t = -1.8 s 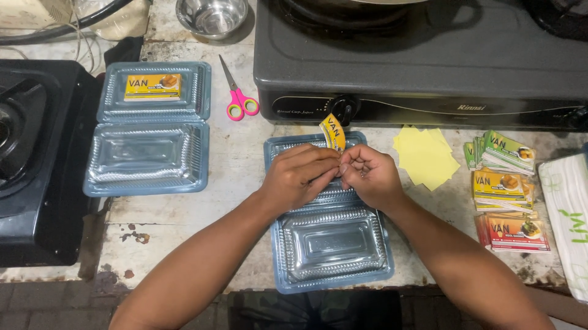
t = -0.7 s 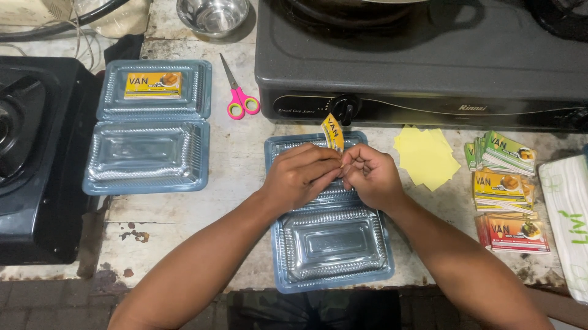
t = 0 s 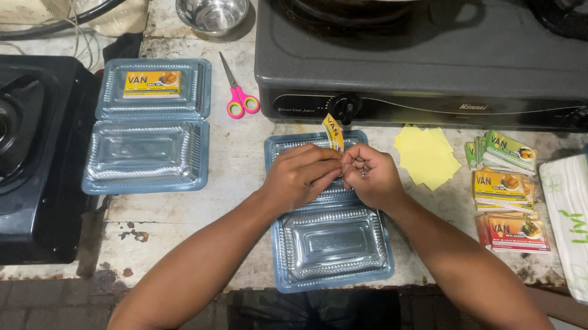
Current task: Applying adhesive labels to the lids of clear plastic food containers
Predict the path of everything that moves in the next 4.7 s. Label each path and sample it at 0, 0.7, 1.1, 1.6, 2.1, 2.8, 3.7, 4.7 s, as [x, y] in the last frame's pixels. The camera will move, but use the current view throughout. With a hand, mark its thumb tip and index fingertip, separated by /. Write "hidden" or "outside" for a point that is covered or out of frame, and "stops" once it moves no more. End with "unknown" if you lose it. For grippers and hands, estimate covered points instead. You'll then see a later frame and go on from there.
yellow VAN sticker label: [334, 135] [334, 134] [334, 134] [336, 135] [336, 136] [335, 136] [334, 137] [322, 170]
left hand: [340, 166]/[344, 167] [331, 165]/[334, 164] [329, 164]/[332, 162] [332, 166]/[333, 169] [330, 163]/[332, 167] [326, 170]/[332, 171] [328, 172]/[331, 173] [308, 163]/[310, 163]
right hand: [345, 168]/[341, 166] [338, 166]/[336, 166] [336, 168]/[336, 164] [337, 167]/[336, 166] [336, 166]/[333, 166] [332, 176]/[335, 168] [334, 173]/[335, 168] [475, 151]/[469, 162]

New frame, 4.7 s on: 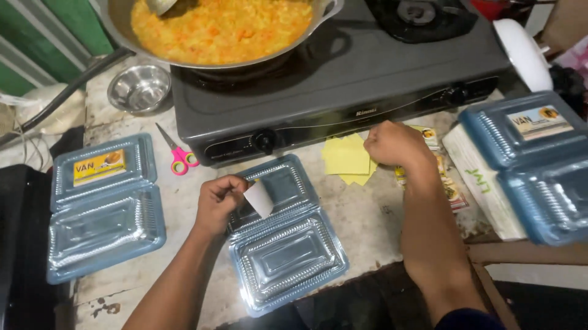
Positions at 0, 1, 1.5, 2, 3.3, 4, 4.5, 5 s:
yellow VAN sticker label: [259, 198] [280, 183] [280, 179] [270, 179] [265, 193] stops
left hand: [245, 195]/[247, 195] [268, 194]/[249, 174] [256, 186]/[253, 183] [252, 191]/[245, 180] [244, 206]/[238, 183] [245, 207]/[241, 186] [246, 208]/[240, 187] [251, 206]/[240, 186]
right hand: [373, 146]/[376, 155] [296, 167]/[298, 163] [310, 154]/[304, 155] [290, 173]/[292, 153] [286, 193]/[292, 169] stops

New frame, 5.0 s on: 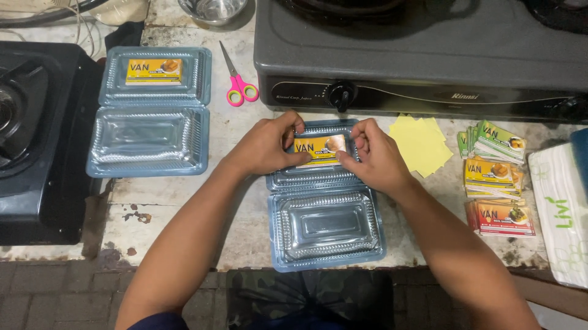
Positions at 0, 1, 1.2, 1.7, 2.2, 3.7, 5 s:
yellow VAN sticker label: [320, 150] [320, 151] [319, 151] [321, 151] [323, 152] [323, 161] [322, 166]
clear plastic clamshell container: [322, 191] [322, 191] [322, 191] [322, 191] [322, 191] [322, 191] [328, 206]
stack of bluish clear clamshell containers: [322, 192] [322, 192] [322, 192] [322, 192] [322, 192] [322, 192] [328, 208]
left hand: [306, 160]/[299, 135] [315, 166]/[325, 145] [304, 162]/[310, 149] [308, 174]/[314, 165] [311, 182]/[322, 162] [301, 196]/[298, 126] [290, 135]/[282, 142]
right hand: [342, 158]/[355, 139] [331, 169]/[322, 151] [342, 166]/[333, 151] [343, 177]/[336, 164] [345, 185]/[332, 157] [350, 192]/[350, 127] [347, 193]/[349, 130]

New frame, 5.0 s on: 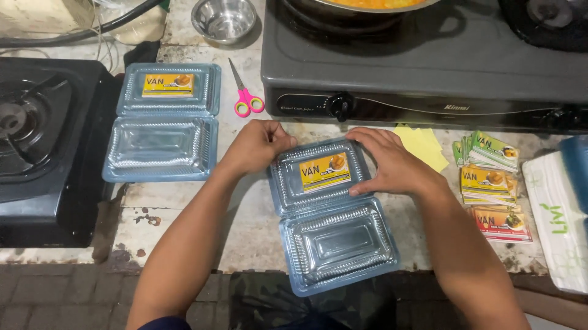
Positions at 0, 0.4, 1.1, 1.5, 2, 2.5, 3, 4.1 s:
yellow VAN sticker label: [324, 171] [324, 170] [328, 169] [327, 169] [338, 177] [338, 191] [336, 210] [324, 205]
clear plastic clamshell container: [330, 208] [328, 205] [331, 196] [331, 198] [353, 213] [356, 232] [347, 248] [330, 233]
stack of bluish clear clamshell containers: [330, 210] [330, 208] [330, 201] [330, 202] [333, 202] [315, 207] stops
left hand: [294, 142]/[287, 149] [290, 133]/[285, 151] [291, 150]/[292, 163] [281, 155]/[285, 158] [276, 184]/[299, 164] [287, 224]/[291, 224] [266, 224]/[277, 227] [273, 224]/[269, 214]
right hand: [348, 198]/[350, 138] [351, 193]/[352, 129] [348, 173]/[358, 119] [352, 169]/[371, 112] [368, 150]/[381, 133] [372, 161]/[360, 166] [379, 210]/[362, 184] [349, 186]/[341, 175]

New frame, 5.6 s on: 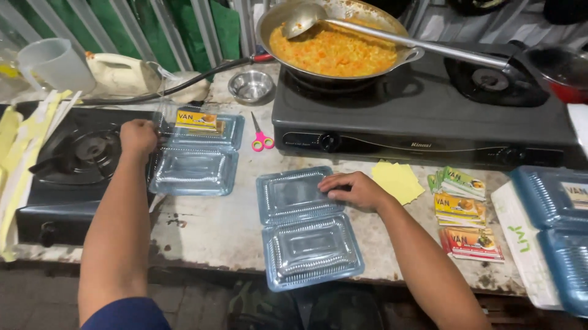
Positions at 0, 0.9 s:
yellow VAN sticker label: [197, 121] [218, 127]
clear plastic clamshell container: [191, 142] [211, 149]
left hand: [150, 123]/[151, 124] [261, 229]/[256, 212]
right hand: [329, 198]/[323, 191] [338, 184]/[338, 180]

